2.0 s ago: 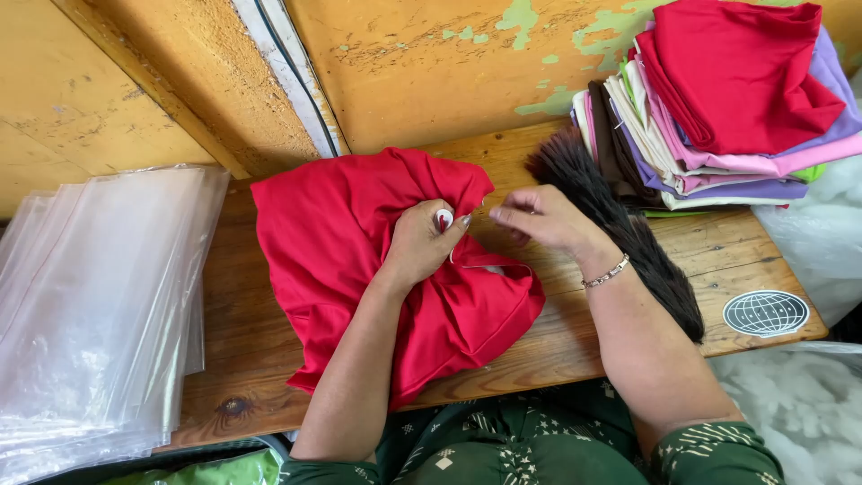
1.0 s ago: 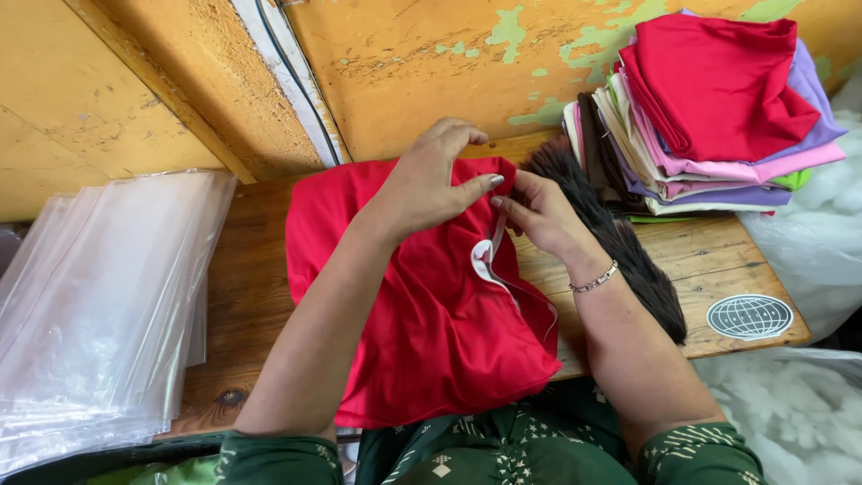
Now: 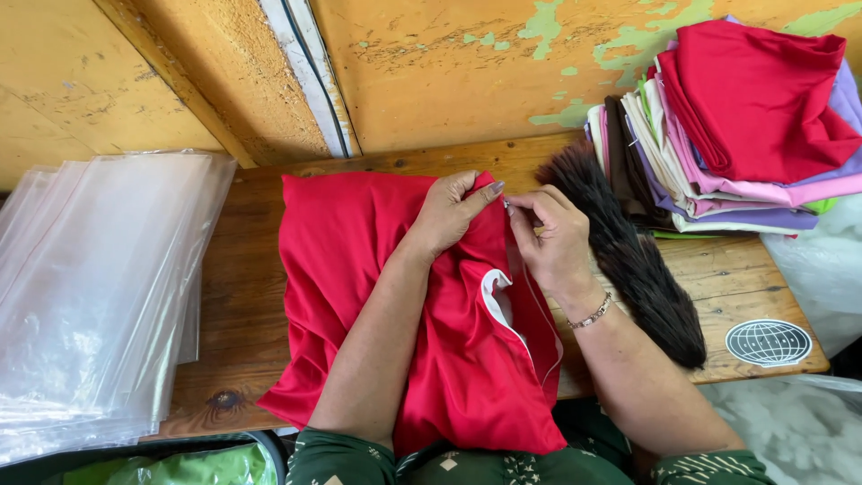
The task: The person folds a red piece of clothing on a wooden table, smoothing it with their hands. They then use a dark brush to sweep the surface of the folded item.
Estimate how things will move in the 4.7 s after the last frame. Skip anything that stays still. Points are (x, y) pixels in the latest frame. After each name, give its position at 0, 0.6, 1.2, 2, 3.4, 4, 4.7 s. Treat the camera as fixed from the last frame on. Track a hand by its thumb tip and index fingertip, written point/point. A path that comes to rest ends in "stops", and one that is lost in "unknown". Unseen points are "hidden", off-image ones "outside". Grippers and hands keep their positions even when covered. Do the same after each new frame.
red cushion with zippered cover: (415, 307) (411, 305) (356, 288) (380, 289) (477, 289) (477, 291) (473, 274)
left hand: (499, 188)/(494, 201) (476, 168)/(473, 185) (319, 134)/(328, 160) (353, 225)/(312, 193) (447, 285)/(452, 247) (460, 390)/(446, 312) (405, 348)/(403, 304)
right hand: (511, 206)/(506, 200) (503, 205)/(507, 209) (557, 347)/(554, 345) (547, 315)/(586, 246) (499, 303)/(500, 267) (487, 348)/(503, 260) (510, 331)/(548, 254)

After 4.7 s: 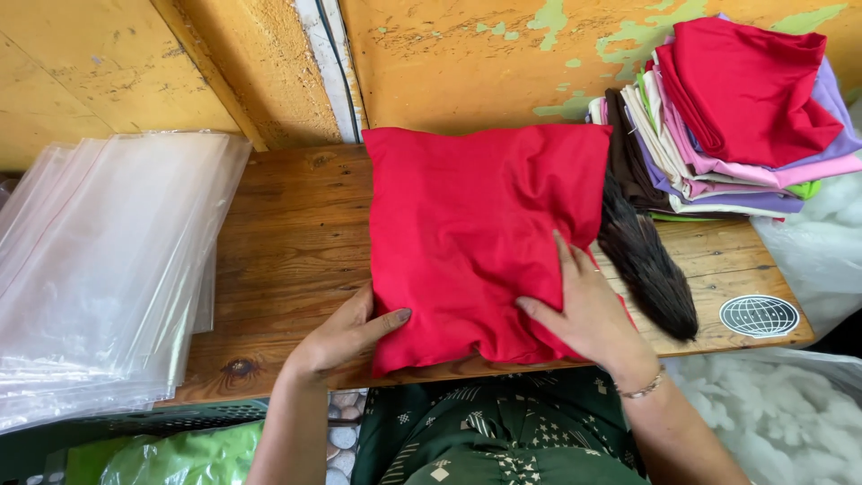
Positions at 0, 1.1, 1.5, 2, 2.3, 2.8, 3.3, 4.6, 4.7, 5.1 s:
red cushion with zippered cover: (485, 245) (483, 226) (473, 229) (459, 229) (480, 215) (472, 281) (470, 254) (462, 224) stops
left hand: (421, 310)/(416, 274) (430, 298)/(406, 267) (410, 282)/(374, 271) (406, 291)/(399, 281) (446, 293)/(448, 268) (474, 322)/(454, 246) (469, 302)/(465, 248) (445, 274)/(443, 255) (421, 261)/(409, 237) (471, 268)/(461, 234)
right hand: (519, 301)/(556, 229) (446, 352)/(449, 277) (559, 253)/(608, 211) (602, 257)/(608, 257) (450, 380)/(459, 269) (668, 283)/(664, 229) (476, 264)/(489, 219) (500, 214)/(505, 171) (543, 208)/(560, 159) (432, 286)/(430, 251)

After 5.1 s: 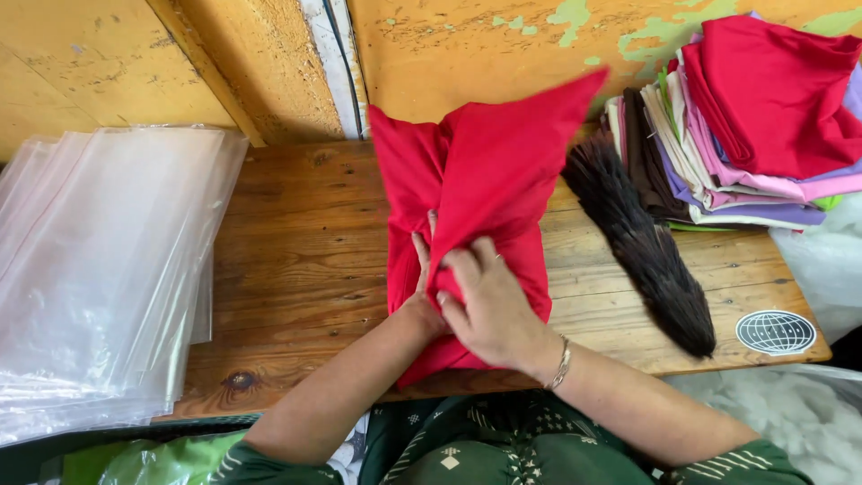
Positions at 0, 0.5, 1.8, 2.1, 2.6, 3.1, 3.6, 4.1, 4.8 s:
red cushion with zippered cover: (469, 232) (478, 236) (493, 269) (486, 283) (490, 294) (494, 298) (495, 288) (521, 293) (516, 282)
left hand: (480, 277)/(470, 241) (472, 300)/(457, 218) (479, 246)/(456, 220) (469, 250)/(456, 205) (480, 253)/(445, 224) (484, 256)/(444, 237) (453, 238)/(417, 168) (431, 264)/(396, 226) (500, 253)/(506, 235)
right hand: (442, 299)/(440, 262) (474, 307)/(477, 269) (502, 183)/(518, 153) (490, 210)/(502, 206) (504, 218)/(510, 198) (507, 224)/(501, 196) (570, 332)/(589, 266) (603, 201)/(635, 125) (523, 219)/(531, 193)

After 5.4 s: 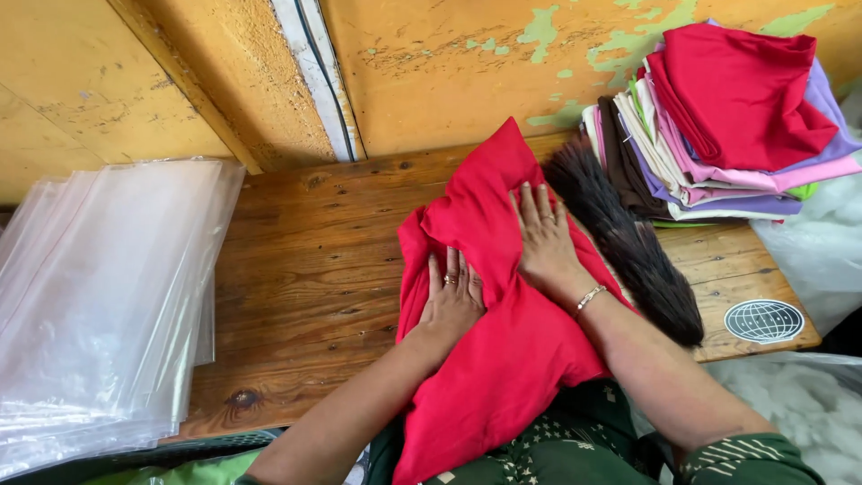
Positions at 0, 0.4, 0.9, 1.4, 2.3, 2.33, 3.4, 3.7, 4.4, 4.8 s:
red cushion with zippered cover: (501, 296) (489, 292) (481, 294) (499, 306) (514, 304) (514, 302) (507, 277) (509, 300) (520, 285) (509, 264)
left hand: (480, 296)/(473, 261) (457, 255)/(415, 200) (465, 227)/(450, 201) (490, 274)/(488, 244) (486, 249)/(429, 197) (485, 251)/(431, 202) (448, 243)/(430, 223) (460, 265)/(435, 236) (440, 213)/(423, 215) (486, 231)/(458, 202)
right hand: (507, 244)/(512, 199) (539, 287)/(547, 242) (488, 243)/(482, 221) (486, 210)/(482, 182) (540, 235)/(555, 195) (534, 238)/(540, 197) (483, 216)/(492, 181) (479, 274)/(476, 234) (535, 262)/(532, 218) (532, 283)/(534, 244)

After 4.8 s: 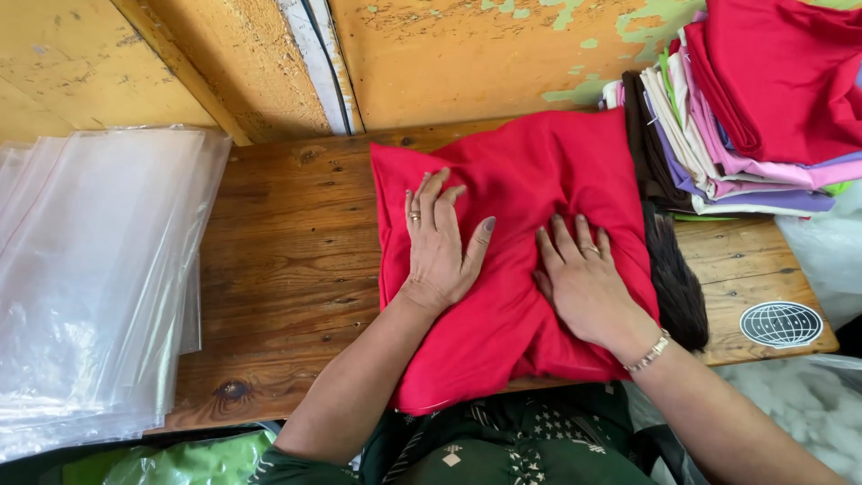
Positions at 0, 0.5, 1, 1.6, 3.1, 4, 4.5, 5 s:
red cushion with zippered cover: (515, 256) (494, 249) (485, 231) (501, 229) (485, 188) (492, 194) (505, 246) (488, 221)
left hand: (492, 221)/(463, 188) (492, 245)/(483, 204) (535, 340)/(507, 253) (458, 288)/(445, 238) (519, 304)/(486, 266) (479, 280)/(481, 238) (470, 283)/(459, 250) (488, 218)/(470, 166)
right hand: (538, 275)/(541, 233) (553, 259)/(566, 206) (553, 326)/(520, 267) (604, 312)/(597, 241) (527, 294)/(522, 278) (513, 288)/(496, 263) (561, 272)/(554, 227) (514, 223)/(504, 158)

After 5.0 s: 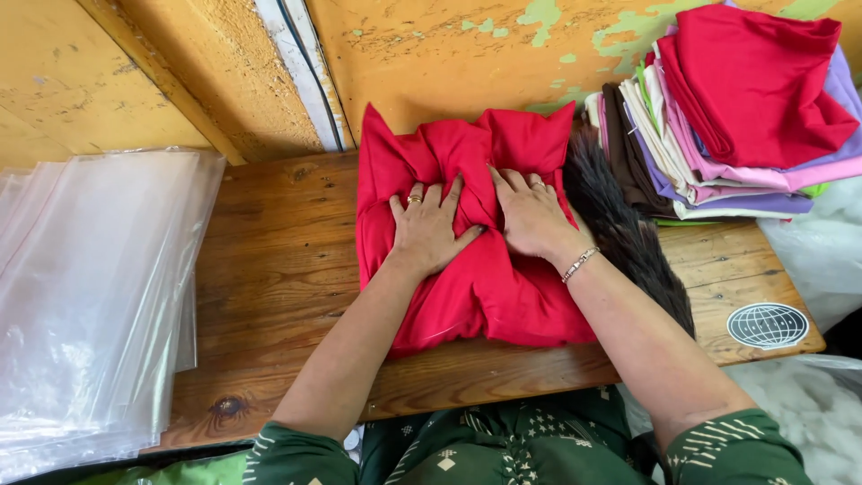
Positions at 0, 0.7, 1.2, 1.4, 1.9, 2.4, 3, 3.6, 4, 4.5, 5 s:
red cushion with zippered cover: (478, 232) (489, 299) (487, 299) (484, 298) (479, 291) (488, 289) (485, 307) (470, 268) (476, 244) (436, 238) (477, 266)
left hand: (478, 228)/(460, 179) (406, 239)/(375, 197) (467, 225)/(459, 201) (453, 216)/(433, 226) (461, 217)/(398, 164) (434, 185)/(410, 196) (463, 223)/(462, 196) (459, 237)/(408, 166) (405, 184)/(391, 185) (418, 207)/(380, 146) (425, 202)/(386, 180)
right hand: (504, 233)/(493, 170) (566, 220)/(566, 180) (491, 221)/(478, 173) (498, 211)/(501, 188) (480, 226)/(490, 152) (518, 189)/(528, 173) (487, 233)/(473, 197) (491, 254)/(512, 167) (527, 177)/(534, 151) (486, 265)/(494, 197) (532, 195)/(551, 155)

